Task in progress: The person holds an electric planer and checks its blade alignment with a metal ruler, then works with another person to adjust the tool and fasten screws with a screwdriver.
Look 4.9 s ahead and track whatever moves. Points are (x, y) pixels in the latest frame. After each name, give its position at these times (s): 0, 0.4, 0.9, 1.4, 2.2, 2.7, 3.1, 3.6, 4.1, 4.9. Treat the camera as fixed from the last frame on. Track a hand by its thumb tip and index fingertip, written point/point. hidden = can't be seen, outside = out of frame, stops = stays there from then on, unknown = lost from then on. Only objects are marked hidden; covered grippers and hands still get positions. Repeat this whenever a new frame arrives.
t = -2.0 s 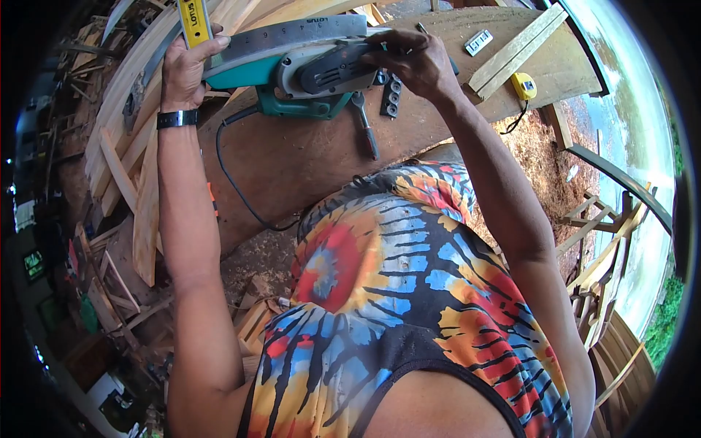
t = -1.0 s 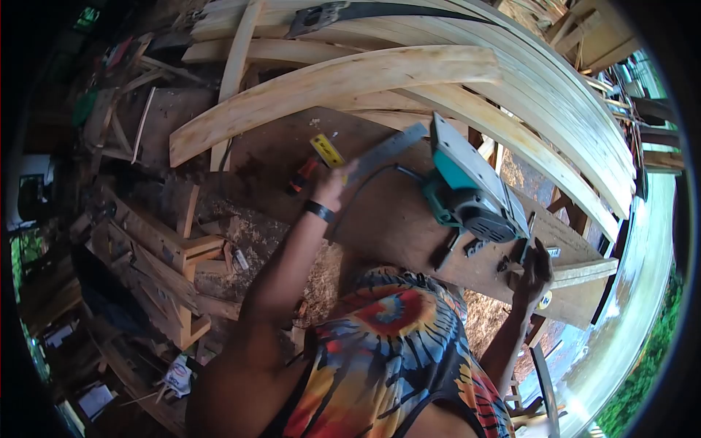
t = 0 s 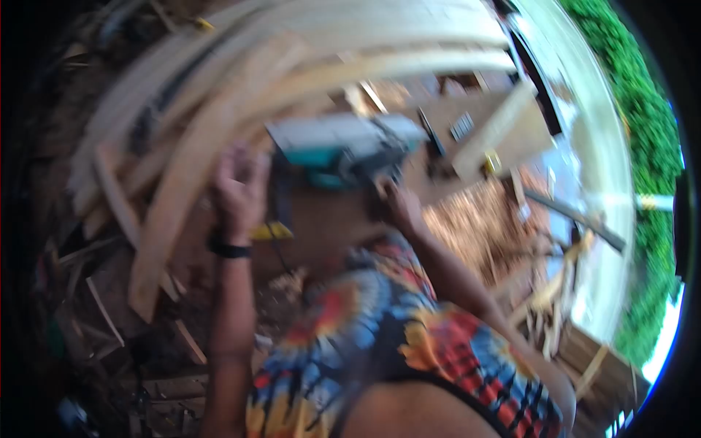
teal electric planer: (345, 148) (351, 142) (338, 158) (360, 166) (382, 186) (363, 189) (366, 192) (374, 196) (366, 181) (367, 181)
black-handled socket wrench: (391, 182) (389, 181) (443, 169) (445, 146) (434, 178) (441, 188) (428, 188) (420, 186) (413, 183) (403, 181)
left hand: (261, 157)/(246, 146) (289, 119)/(294, 120) (272, 175)/(265, 167) (314, 193)/(292, 183) (344, 222)/(317, 194) (377, 148)/(349, 130) (380, 145)/(353, 129) (399, 156)/(378, 144) (383, 142)/(359, 130) (378, 144)/(357, 130)
right hand: (378, 203)/(386, 189) (386, 197)/(392, 198) (437, 179)/(440, 182) (439, 150)/(431, 145) (429, 185)/(431, 183) (435, 195)/(441, 189) (426, 196)/(427, 186) (420, 197)/(423, 184) (410, 191)/(415, 183) (402, 186)/(405, 180)

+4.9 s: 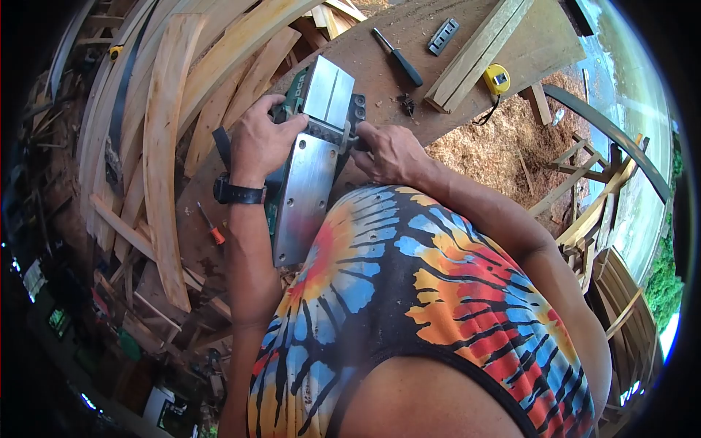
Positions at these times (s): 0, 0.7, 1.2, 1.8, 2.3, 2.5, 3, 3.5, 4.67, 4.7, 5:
black-handled socket wrench: (359, 143) (363, 173) (357, 175) (367, 149) (365, 131) (367, 125) (371, 106) (370, 95) (347, 78) (346, 78) (336, 71)
left hand: (302, 117)/(279, 101) (307, 116)/(283, 99) (305, 114)/(282, 98) (306, 113)/(283, 97) (306, 113)/(280, 95) (311, 108)/(284, 94) (308, 109)/(284, 99) (310, 106)/(284, 95) (298, 107)/(280, 87) (297, 107)/(280, 88) (291, 100)/(281, 88)
right hand: (357, 151)/(364, 140) (347, 184)/(354, 130) (338, 186)/(351, 132) (365, 159)/(369, 141) (347, 150)/(345, 142) (353, 145)/(345, 136) (356, 144)/(342, 134) (353, 141)/(341, 133) (332, 122)/(313, 116) (332, 122)/(312, 116) (330, 119)/(306, 116)

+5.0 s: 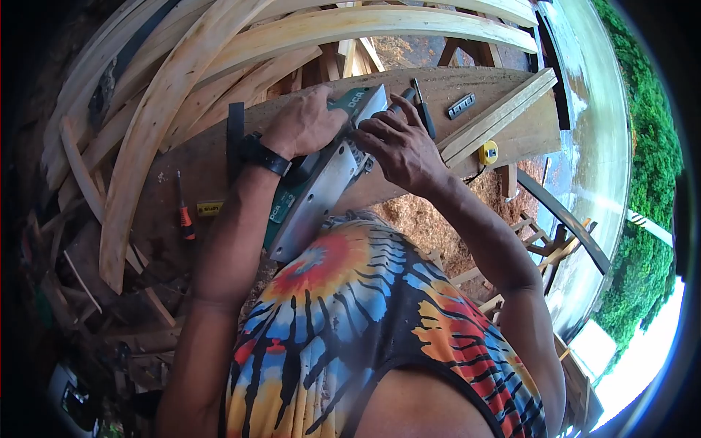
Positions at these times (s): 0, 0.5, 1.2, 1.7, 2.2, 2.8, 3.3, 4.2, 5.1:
teal electric planer: (324, 173) (324, 173) (325, 176) (324, 175) (335, 171) (331, 170) (305, 194) (315, 175) (327, 135)
black-handled socket wrench: (396, 106) (392, 96) (357, 146) (364, 151) (424, 133) (426, 126) (426, 122) (465, 143) (465, 143)
left hand: (338, 112)/(326, 95) (339, 110)/(328, 93) (339, 111)/(326, 96) (338, 110)/(325, 97) (346, 128)/(331, 107) (330, 156)/(309, 127) (271, 249)/(246, 230) (261, 222)/(254, 208) (229, 115)/(252, 129)
right hand: (371, 144)/(351, 133) (370, 144)/(351, 135) (362, 149)/(354, 137) (357, 152)/(355, 135) (411, 133)/(410, 120) (436, 98)/(438, 94) (424, 78)/(425, 75) (400, 84)/(366, 91) (392, 61)/(397, 84)

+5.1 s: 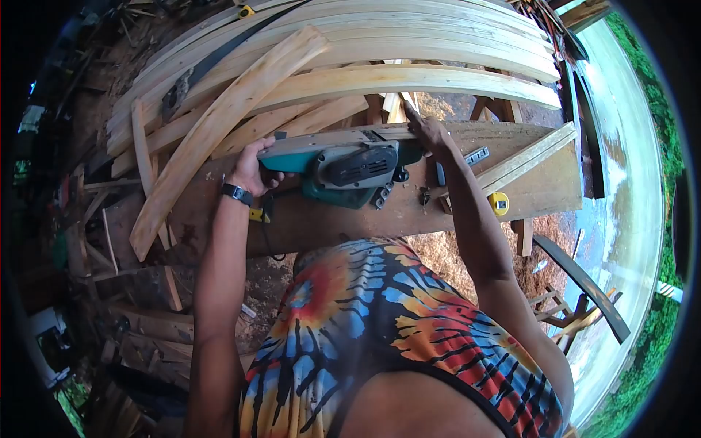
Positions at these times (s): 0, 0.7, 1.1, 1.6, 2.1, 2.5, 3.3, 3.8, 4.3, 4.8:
teal electric planer: (342, 164) (360, 154) (369, 149) (373, 146) (380, 148) (381, 148) (385, 160) (384, 161) (387, 158) (385, 166)
metal try square with yellow handle: (261, 212) (261, 212) (261, 212) (271, 165) (266, 170) (236, 119) (374, 106) (373, 107) (373, 111) (376, 113)
left hand: (271, 135)/(287, 151) (290, 124)/(308, 141) (303, 112)/(319, 130) (271, 179)/(258, 173) (267, 193)/(259, 192) (245, 144)/(235, 133) (346, 100)/(354, 93) (346, 100)/(354, 95) (346, 99)/(353, 95) (345, 105)/(354, 88)
right hand: (404, 110)/(413, 133) (423, 113)/(431, 139) (434, 122)/(437, 126) (426, 159)/(429, 155) (428, 159)/(427, 152) (426, 163)/(429, 153) (413, 168)/(415, 152) stops

